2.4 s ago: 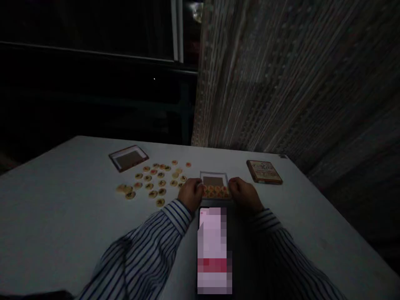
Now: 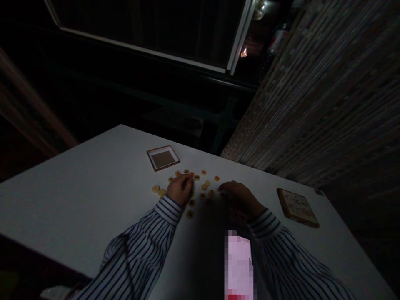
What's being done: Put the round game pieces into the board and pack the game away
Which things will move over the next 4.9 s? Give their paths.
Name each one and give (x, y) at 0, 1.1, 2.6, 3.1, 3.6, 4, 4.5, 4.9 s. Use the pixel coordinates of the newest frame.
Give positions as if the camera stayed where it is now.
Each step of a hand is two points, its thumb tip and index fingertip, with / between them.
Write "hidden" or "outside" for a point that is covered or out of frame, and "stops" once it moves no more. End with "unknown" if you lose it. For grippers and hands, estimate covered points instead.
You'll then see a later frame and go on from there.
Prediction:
round wooden game piece with red character: (208, 182) (208, 179) (202, 184) (198, 186) (201, 186) (208, 190) (225, 196) (237, 200)
left hand: (192, 179)/(194, 176) (191, 182)/(193, 180) (202, 191)/(202, 182) (200, 189)/(200, 183) (202, 190)/(200, 183) (210, 196)/(208, 186) (226, 202)/(225, 192) (241, 203)/(239, 196)
right hand: (224, 194)/(219, 189) (207, 181)/(204, 178) (203, 186)/(202, 181) (214, 185)/(211, 180) (245, 198)/(241, 191) (263, 208)/(260, 203) (265, 214)/(261, 207) (267, 214)/(263, 208)

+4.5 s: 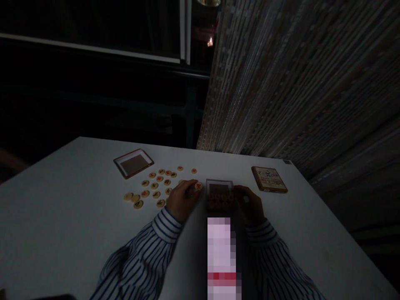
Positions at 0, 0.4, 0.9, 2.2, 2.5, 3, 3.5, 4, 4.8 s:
round wooden game piece with red character: (198, 186) (211, 187) (215, 197) hidden hidden hidden hidden hidden hidden
left hand: (199, 191)/(198, 182) (214, 188)/(213, 182) (214, 197)/(214, 189) (217, 198)/(220, 196) (208, 193)/(210, 191) (205, 194)/(206, 189) stops
right hand: (237, 192)/(234, 188) (239, 192)/(235, 188) (233, 196)/(229, 191) (223, 203)/(219, 196) (233, 199)/(231, 192) (237, 194)/(234, 189) (232, 191)/(231, 188) (232, 191)/(231, 186) (233, 193)/(230, 189)

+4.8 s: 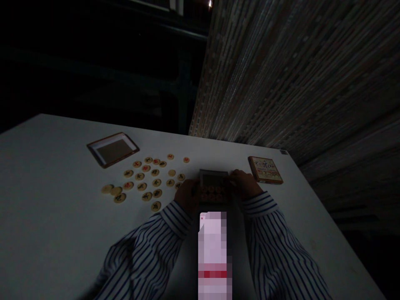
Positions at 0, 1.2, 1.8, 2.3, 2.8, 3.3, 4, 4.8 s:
left hand: (199, 186)/(200, 182) (200, 188)/(200, 182) (202, 190)/(202, 184) (201, 191)/(202, 184) (201, 191)/(202, 185) (201, 189)/(202, 184) (186, 201)/(191, 196) (107, 183)/(115, 181)
right hand: (228, 184)/(225, 180) (235, 193)/(232, 183) (233, 195)/(229, 186) (233, 194)/(229, 186) (232, 194)/(229, 185) (233, 193)/(231, 185) (239, 190)/(234, 185) (177, 185)/(178, 186)

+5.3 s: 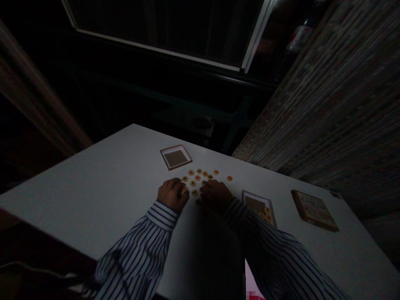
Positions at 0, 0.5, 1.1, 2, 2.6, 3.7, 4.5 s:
round wooden game piece with red character: (184, 190) (185, 189) (186, 187) (209, 195) (234, 196) (267, 191) (270, 191)
left hand: (187, 190)/(185, 184) (186, 192)/(184, 187) (188, 188)/(186, 183) (211, 198)/(209, 192) (235, 201)/(234, 193) (270, 196)/(268, 190) (273, 195)/(271, 192)
right hand: (203, 196)/(201, 192) (197, 193)/(197, 190) (204, 190)/(201, 186) (239, 180)/(234, 176) (262, 192)/(255, 187) (278, 194)/(274, 195) (277, 196)/(273, 193)

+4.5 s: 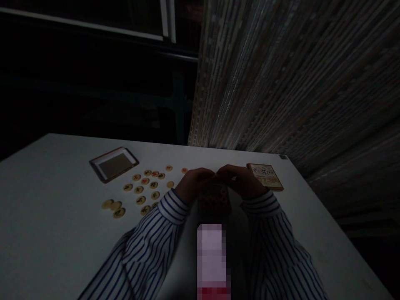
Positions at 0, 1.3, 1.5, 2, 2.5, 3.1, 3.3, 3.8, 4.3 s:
left hand: (216, 179)/(216, 177) (211, 182)/(211, 178) (200, 176)/(202, 173) (198, 182)/(200, 177) (198, 183)/(200, 180) stops
right hand: (220, 179)/(217, 176) (216, 188)/(213, 182) (219, 187)/(216, 183) (219, 189)/(218, 188) (216, 190)/(218, 189) (219, 189)/(218, 190) (218, 191)/(220, 191) (218, 193)/(219, 192) (220, 190)/(219, 190)

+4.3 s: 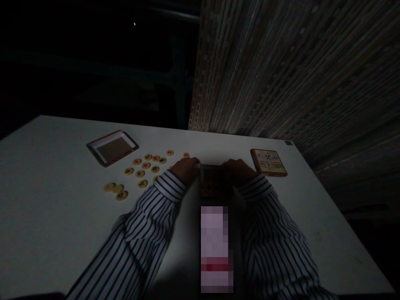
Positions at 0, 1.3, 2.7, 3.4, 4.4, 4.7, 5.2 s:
round wooden game piece with red character: hidden hidden (175, 155) (174, 154) (184, 148) (191, 146) (207, 151)
left hand: (198, 169)/(200, 162) (173, 171)/(173, 171) (178, 158)/(181, 156) (178, 154)/(181, 153) (188, 148)/(188, 145) (194, 147)/(193, 142) (209, 153)/(207, 149)
right hand: (223, 174)/(221, 175) (203, 163)/(199, 158) (203, 166)/(199, 162) (203, 165)/(199, 162) (214, 160)/(210, 156) (220, 159)/(215, 155) (221, 155)/(215, 153)

